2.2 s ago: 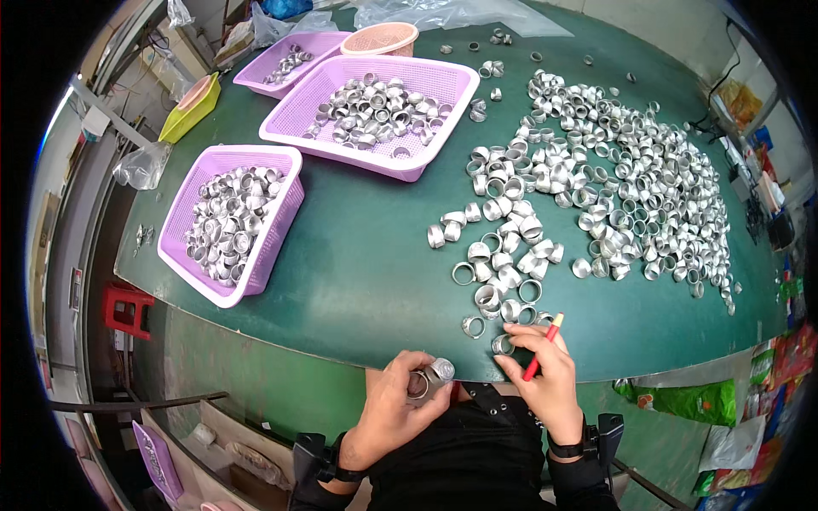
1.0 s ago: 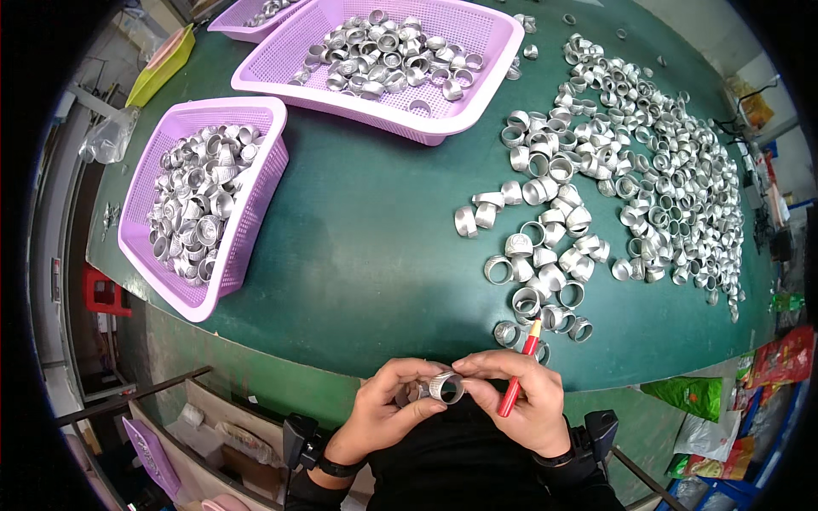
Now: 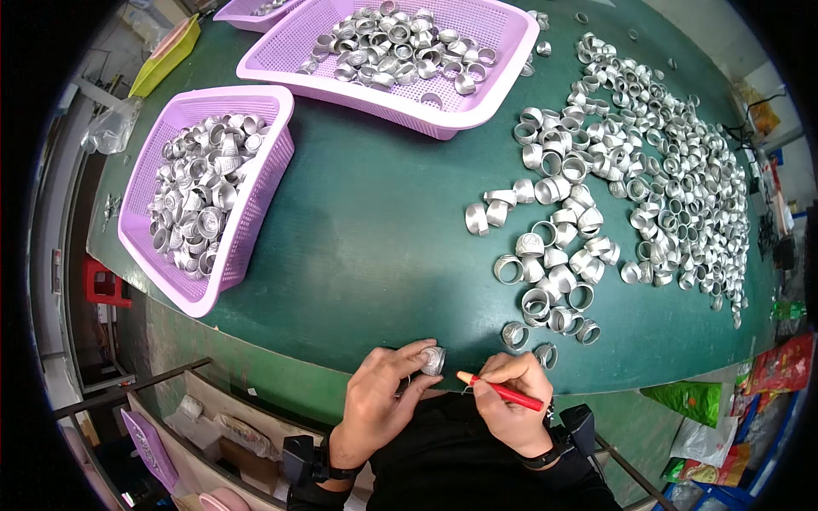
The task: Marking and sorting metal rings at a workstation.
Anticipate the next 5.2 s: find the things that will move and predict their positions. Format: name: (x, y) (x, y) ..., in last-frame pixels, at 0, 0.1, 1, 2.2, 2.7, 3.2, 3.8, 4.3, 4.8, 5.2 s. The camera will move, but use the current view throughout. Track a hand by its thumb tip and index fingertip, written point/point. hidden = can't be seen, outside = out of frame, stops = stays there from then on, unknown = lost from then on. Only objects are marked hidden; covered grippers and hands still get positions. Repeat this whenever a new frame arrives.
red marking pencil: (502, 392) (508, 379) (603, 385) hidden hidden hidden (621, 357) (584, 351) (567, 358) (587, 370)
silver metal ring: (432, 360) (435, 363) (353, 389) hidden hidden hidden hidden hidden hidden hidden
silver metal ring: (405, 388) (404, 387) (328, 384) hidden hidden hidden hidden hidden hidden hidden
silver metal ring: (515, 336) (515, 336) (515, 336) (515, 336) (515, 336) (515, 336) (515, 336) (515, 336) (498, 339) (502, 363)
silver metal ring: (546, 356) (546, 356) (546, 356) (546, 356) (546, 356) (546, 356) (546, 356) (546, 356) (549, 360) (556, 375)
left hand: (432, 378)/(422, 361) (435, 381)/(425, 360) (298, 361)/(334, 356) (407, 314)/(417, 300) (407, 247)/(409, 232) (393, 239)/(400, 228) (367, 260)/(379, 251) (400, 434)/(401, 426) (497, 349)/(502, 319) (502, 375)/(494, 344)
right hand: (465, 385)/(482, 372) (468, 381)/(484, 362) (583, 377)/(574, 367) (614, 323)/(605, 316) unknown

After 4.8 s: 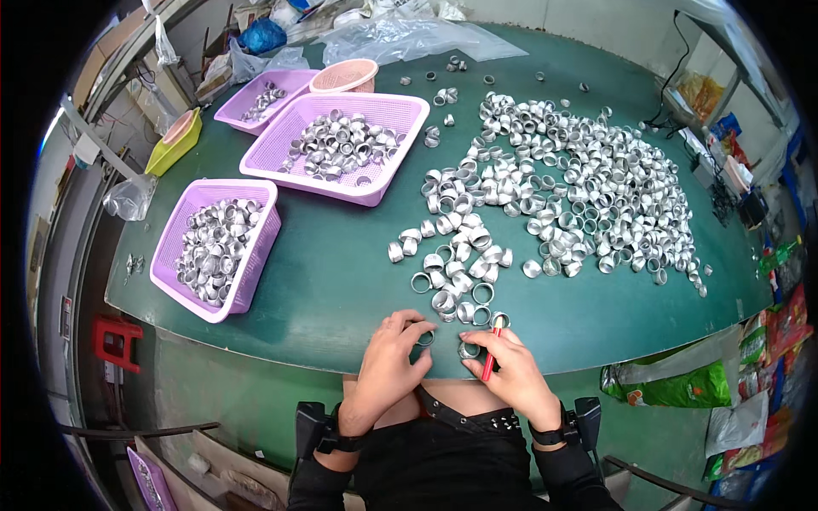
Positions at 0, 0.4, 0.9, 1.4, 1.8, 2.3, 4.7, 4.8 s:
red marking pencil: (492, 350) (500, 349) (480, 357) (479, 351) (483, 363) (484, 375) (487, 342) (486, 343)
silver metal ring: (424, 337) (428, 353) (423, 364) (415, 359) (423, 376) (416, 368) hidden hidden
silver metal ring: (469, 349) (464, 351) (436, 359) (443, 354) (439, 361) (422, 380) hidden hidden
left hand: (431, 350)/(428, 324) (435, 367)/(422, 341) (433, 381)/(419, 355) (418, 376)/(419, 350) (429, 390)/(419, 362) (413, 381)/(427, 366) (415, 368)/(434, 349) (412, 365)/(437, 348)
right hand: (467, 367)/(469, 342) (466, 369)/(473, 339) (437, 387)/(448, 355) (454, 367)/(455, 349) (438, 384)/(452, 354) (438, 404)/(450, 367) (456, 379)/(475, 342) (456, 375)/(473, 340)

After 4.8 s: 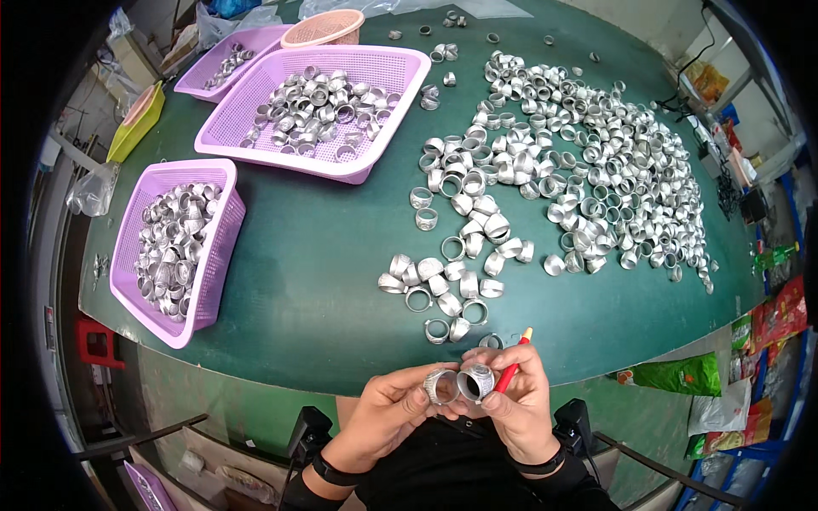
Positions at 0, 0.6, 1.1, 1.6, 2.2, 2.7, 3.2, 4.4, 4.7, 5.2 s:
red marking pencil: (511, 364) (519, 381) (584, 363) (516, 350) (530, 378) (521, 373) (523, 384) (509, 337) (499, 352) (516, 365)
silver metal ring: (442, 387) (431, 386) (387, 380) hidden hidden hidden hidden hidden hidden hidden
silver metal ring: (491, 344) (491, 344) (491, 344) (492, 346) (481, 378) (485, 380) (481, 388) hidden hidden hidden
silver metal ring: (460, 328) (460, 328) (460, 328) (459, 350) (457, 380) (451, 384) (449, 390) hidden hidden hidden
silver metal ring: (437, 331) (437, 331) (437, 331) (437, 331) (437, 331) (437, 331) (437, 331) (432, 325) (420, 357) (433, 377)
silver metal ring: (476, 312) (476, 312) (476, 312) (476, 312) (476, 312) (476, 312) (476, 312) (476, 312) (470, 337) (465, 373)
left hand: (425, 396)/(449, 364) (438, 404)/(433, 365) (420, 379)/(417, 379) (459, 325)/(437, 320) (443, 397)/(440, 366) (430, 390)/(455, 371) (453, 399)/(448, 377) (418, 341)/(416, 324) (416, 372)/(416, 354) (435, 394)/(426, 361)
right hand: (477, 403)/(496, 360) (462, 401)/(478, 373) (568, 359)/(563, 365) (484, 367)/(495, 338) (472, 400)/(493, 369) (485, 394)/(493, 367) (471, 401)/(486, 374) (484, 344)/(485, 328) (479, 357)/(486, 349) (456, 393)/(487, 375)

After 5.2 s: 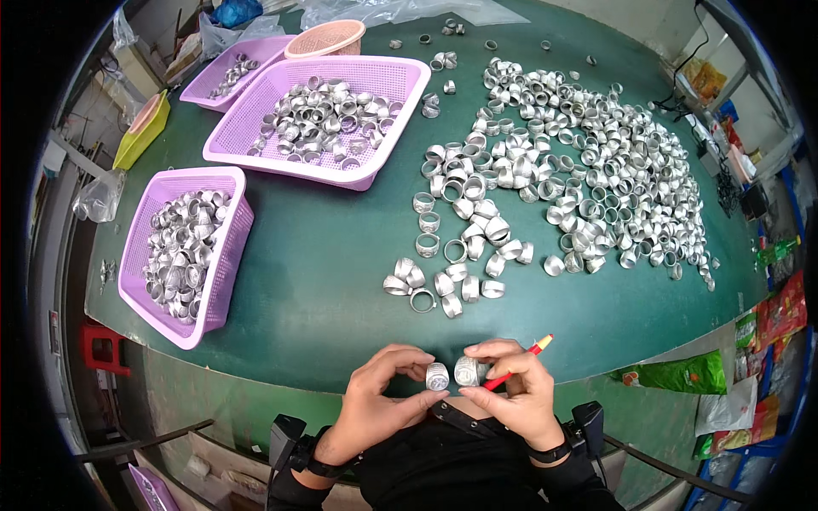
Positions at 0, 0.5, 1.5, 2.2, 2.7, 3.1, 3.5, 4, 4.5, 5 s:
red marking pencil: (518, 364) (514, 366) (481, 385) (503, 383) (536, 355) (521, 356) (527, 357) (525, 381) (524, 379) (519, 386)
silver metal ring: (437, 376) (450, 387) (433, 378) (432, 383) hidden hidden hidden hidden hidden hidden
silver metal ring: (468, 372) (483, 386) (493, 341) (493, 341) (493, 341) (498, 346) (501, 344) (482, 381) (480, 374) (482, 381)
silver metal ring: (423, 300) (423, 300) (423, 300) (423, 300) (423, 300) (423, 300) (426, 327) (456, 380) (456, 380) (449, 384)
left hand: (439, 393)/(431, 361) (457, 408)/(442, 375) (436, 386)/(430, 364) (430, 388)/(423, 367) (177, 277)/(154, 260) (429, 319)/(411, 299) (425, 349)/(422, 319) (455, 400)/(451, 360) (457, 393)/(449, 364) (453, 399)/(450, 365)
right hand: (460, 392)/(490, 374) (492, 396)/(499, 373) (454, 386)/(460, 373) (477, 376)/(484, 369) (498, 357)/(511, 328) (491, 363)/(504, 333) (494, 367)/(510, 333) (476, 409)/(505, 359) (481, 399)/(506, 356) (470, 402)/(494, 365)

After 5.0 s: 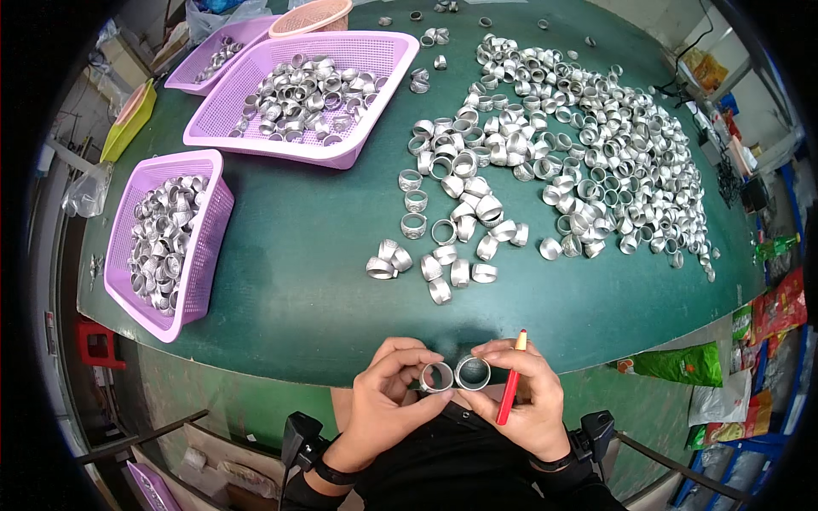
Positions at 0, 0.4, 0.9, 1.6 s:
red marking pencil: (513, 378) (545, 374) (552, 344) (477, 261)
silver metal ring: (437, 377) (422, 421) hidden hidden
left hand: (442, 391)/(438, 354) (445, 420)/(446, 414) (332, 160)/(328, 127) (447, 314)/(444, 280)
right hand: (461, 394)/(486, 356) (492, 384)/(516, 352) (526, 334)/(521, 317) (459, 275)/(455, 246)

